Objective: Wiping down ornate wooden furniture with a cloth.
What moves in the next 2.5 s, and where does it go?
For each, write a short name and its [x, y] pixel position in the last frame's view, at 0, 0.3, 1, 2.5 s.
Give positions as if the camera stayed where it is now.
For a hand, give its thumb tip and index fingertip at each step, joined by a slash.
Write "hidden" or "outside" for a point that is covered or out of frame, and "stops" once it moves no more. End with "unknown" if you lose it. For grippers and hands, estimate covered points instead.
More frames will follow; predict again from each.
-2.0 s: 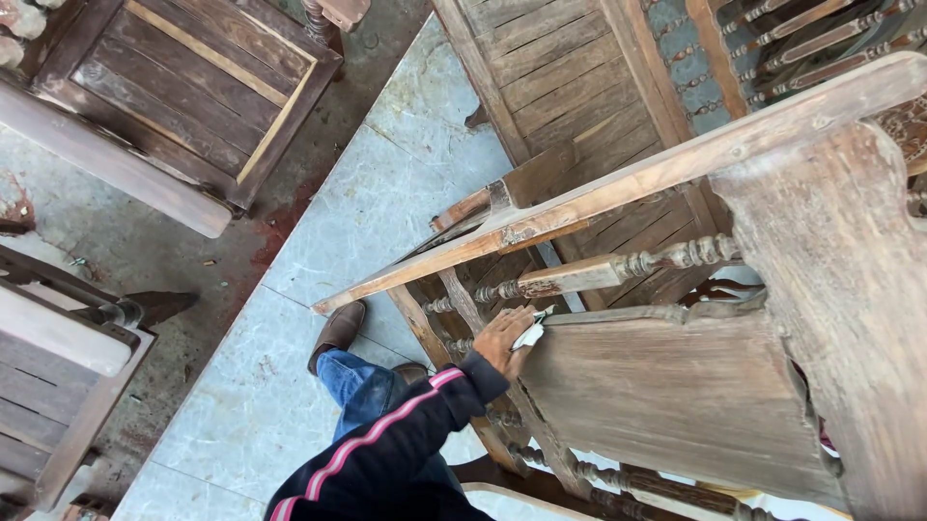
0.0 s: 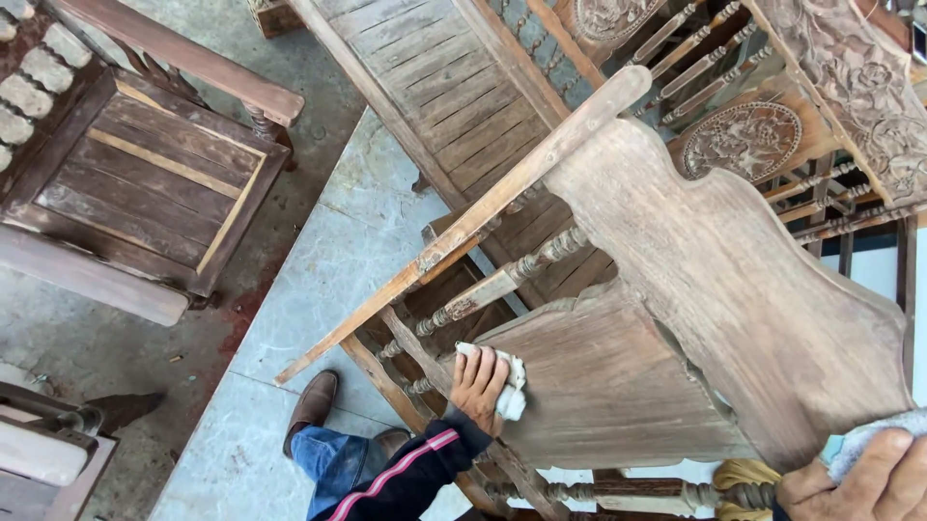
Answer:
small folded white sanding cloth: [507, 385] [580, 318] [570, 308] [603, 311]
large folded light blue cloth: hidden [868, 441] [891, 443] [881, 450]
left hand: [512, 391]/[508, 353] [559, 331]/[557, 285] [562, 332]/[569, 286] [601, 319]/[605, 272]

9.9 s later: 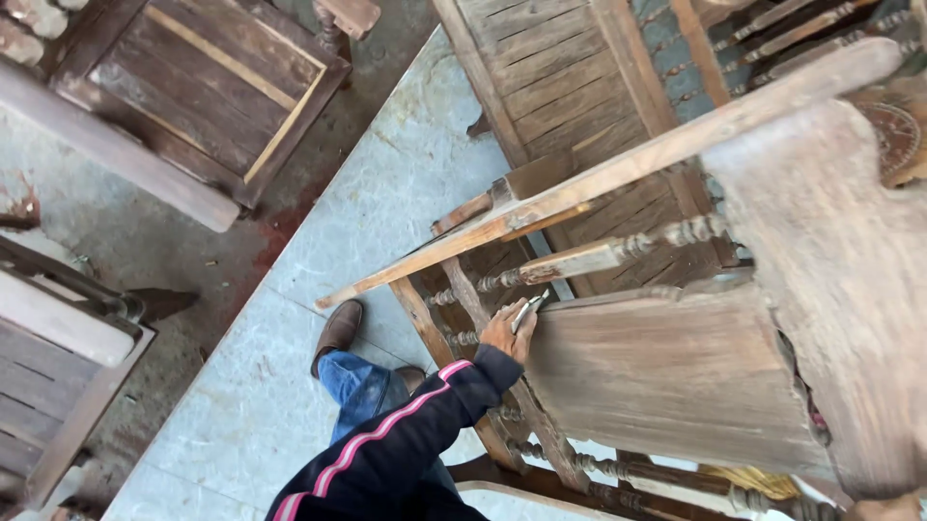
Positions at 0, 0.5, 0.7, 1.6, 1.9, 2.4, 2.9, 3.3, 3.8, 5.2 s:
small folded white sanding cloth: [527, 310] [539, 316] [610, 341] outside outside outside outside outside outside outside
large folded light blue cloth: hidden hidden outside outside [858, 215] [875, 232] [876, 215] outside outside outside
left hand: [532, 319]/[533, 306] [543, 325]/[540, 306] [592, 344]/[591, 329] outside outside outside outside outside outside/[912, 48] outside

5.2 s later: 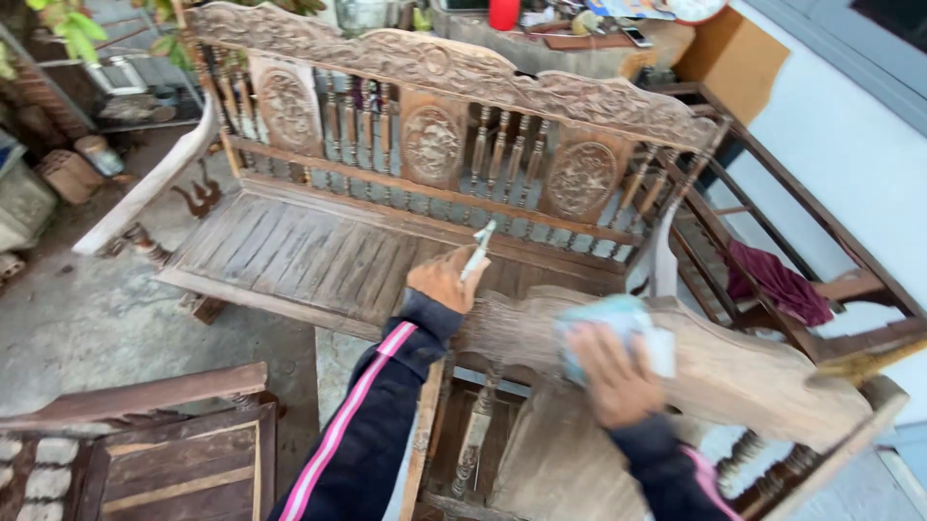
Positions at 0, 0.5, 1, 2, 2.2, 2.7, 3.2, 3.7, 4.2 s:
large folded light blue cloth: [614, 336] [537, 344] [509, 356] [497, 348] [509, 340] [496, 351] [505, 332] [509, 313] [499, 342]
left hand: [482, 263]/[475, 251] [484, 262]/[478, 239] [480, 261]/[480, 237] [479, 255]/[481, 246] [481, 256]/[479, 246] [480, 254]/[484, 238] [472, 252]/[480, 229] stops
right hand: [600, 370]/[579, 336] [526, 381]/[500, 347] [483, 377]/[477, 345] [461, 369]/[461, 330] [467, 355]/[474, 317] [463, 369]/[466, 335] [465, 348]/[468, 314] [471, 340]/[474, 302] [466, 364]/[466, 330]

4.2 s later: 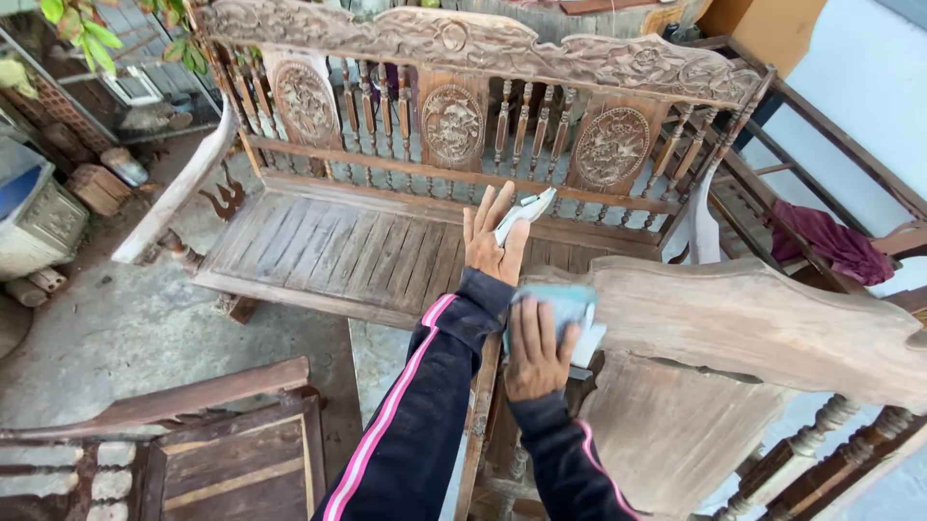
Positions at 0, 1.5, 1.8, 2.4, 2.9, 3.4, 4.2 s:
large folded light blue cloth: [556, 318] [558, 313] [552, 342] [584, 306] [629, 294] [585, 298] outside
right hand: [522, 344]/[520, 307] [517, 333]/[519, 296] [516, 358]/[513, 323] [547, 321]/[542, 286] [596, 312]/[586, 276] [553, 329]/[555, 293] [850, 351]/[891, 333]

